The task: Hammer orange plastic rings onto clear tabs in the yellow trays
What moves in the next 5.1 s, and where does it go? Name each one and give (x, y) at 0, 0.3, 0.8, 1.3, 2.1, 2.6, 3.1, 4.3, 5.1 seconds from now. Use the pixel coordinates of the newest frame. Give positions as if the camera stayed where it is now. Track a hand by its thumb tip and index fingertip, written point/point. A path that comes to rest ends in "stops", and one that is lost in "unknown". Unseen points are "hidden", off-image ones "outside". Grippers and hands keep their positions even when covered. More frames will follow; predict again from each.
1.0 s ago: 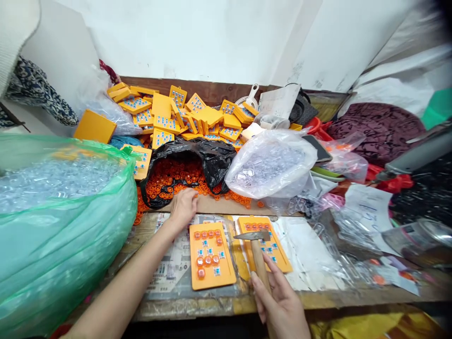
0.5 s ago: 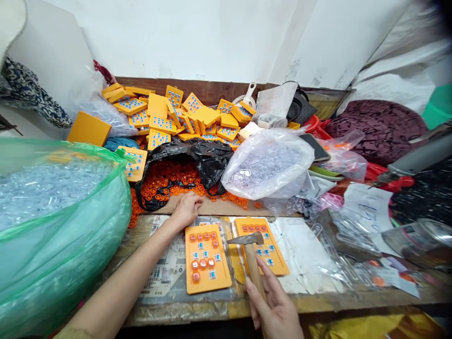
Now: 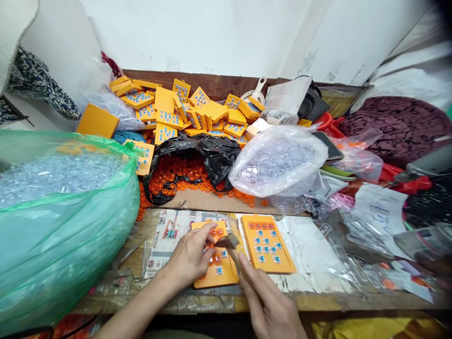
small wooden-handled hammer: (239, 265) (243, 265) (241, 269) (305, 252) (307, 251) (307, 251) (307, 251) (237, 274) (236, 268)
left hand: (210, 249)/(217, 228) (207, 251)/(218, 225) (205, 250)/(216, 222) (184, 239)/(190, 225) (210, 291)/(199, 211) (101, 199)/(102, 194) (148, 214)/(152, 197) (196, 249)/(203, 233) (195, 248)/(201, 222)
right hand: (248, 282)/(242, 255) (248, 281)/(243, 252) (252, 285)/(241, 257) (295, 249)/(302, 236) (303, 271)/(295, 252) unknown

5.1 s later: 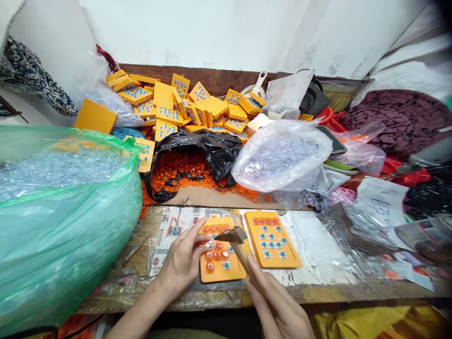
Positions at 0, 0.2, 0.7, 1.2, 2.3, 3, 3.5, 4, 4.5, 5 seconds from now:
small wooden-handled hammer: (246, 263) (234, 262) (238, 266) (235, 263) (252, 275) stops
yellow plastic tray: (221, 250) (221, 250) (221, 250) (221, 250) (215, 245) (224, 255) (218, 258) (217, 253) (215, 246) (216, 244)
left hand: (200, 245)/(206, 218) (199, 246)/(208, 219) (201, 244)/(209, 218) (201, 244)/(208, 218) (217, 233)/(193, 215) (206, 239)/(205, 228) (211, 243)/(205, 227) (211, 236)/(207, 227) (202, 243)/(202, 230) (234, 271)/(212, 231)
right hand: (254, 288)/(248, 256) (256, 292)/(238, 259) (256, 292)/(241, 259) (258, 289)/(239, 255) (248, 250)/(233, 231) (272, 226)/(263, 219) (224, 241)/(235, 228) (282, 205)/(284, 196) (306, 208)/(302, 202) (238, 269)/(241, 262)

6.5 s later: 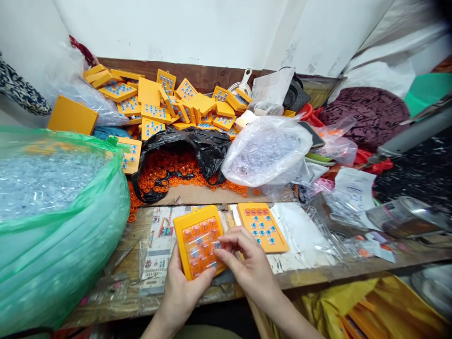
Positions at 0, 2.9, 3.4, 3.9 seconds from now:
yellow plastic tray: (262, 228) (259, 224) (198, 242) (199, 249)
right hand: (217, 249)/(219, 245) (250, 236)/(269, 216) (249, 210)/(252, 204) (235, 223)/(239, 209)

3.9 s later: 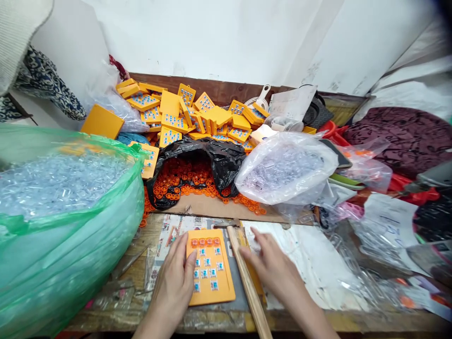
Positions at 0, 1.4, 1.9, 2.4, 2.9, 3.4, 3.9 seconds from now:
small wooden-handled hammer: (244, 273) (267, 283) (254, 281) (258, 281) (277, 270) (260, 283) (245, 285)
left hand: (189, 251)/(186, 234) (211, 199)/(212, 198) (223, 253)/(228, 228) (224, 252)/(226, 228) (225, 206)/(222, 204) (211, 257)/(215, 235) (210, 263)/(210, 235)
right hand: (248, 243)/(252, 227) (253, 271)/(256, 254) (268, 313)/(256, 275) (262, 304)/(256, 273) (265, 281)/(276, 257) (264, 316)/(262, 281) (261, 324)/(251, 285)

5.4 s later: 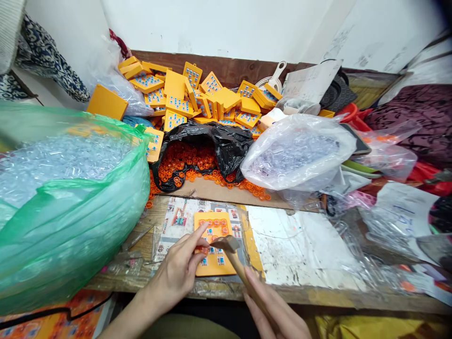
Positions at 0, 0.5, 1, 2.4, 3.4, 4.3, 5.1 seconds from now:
small wooden-handled hammer: (240, 269) (255, 259) (269, 249) (258, 266) (271, 254) (276, 258) (275, 261)
left hand: (199, 254)/(208, 225) (198, 251)/(195, 217) (196, 186)/(193, 186) (204, 225)/(201, 206) (198, 195)/(202, 193) (205, 211)/(208, 204) (208, 228)/(212, 213)

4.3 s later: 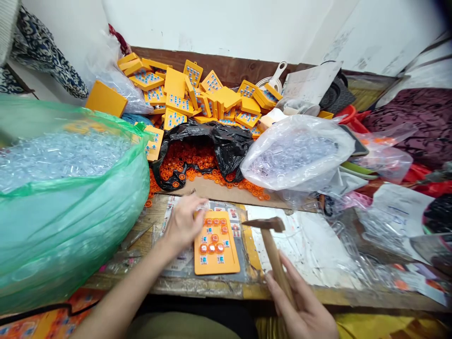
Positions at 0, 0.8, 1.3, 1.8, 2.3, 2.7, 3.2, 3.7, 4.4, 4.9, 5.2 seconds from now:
small wooden-handled hammer: (273, 257) (275, 262) (286, 257) (295, 253) (294, 248) (270, 249) (252, 255) (229, 262) (283, 251) stops
left hand: (204, 210)/(207, 203) (207, 227)/(211, 213) (202, 260)/(200, 238) unknown

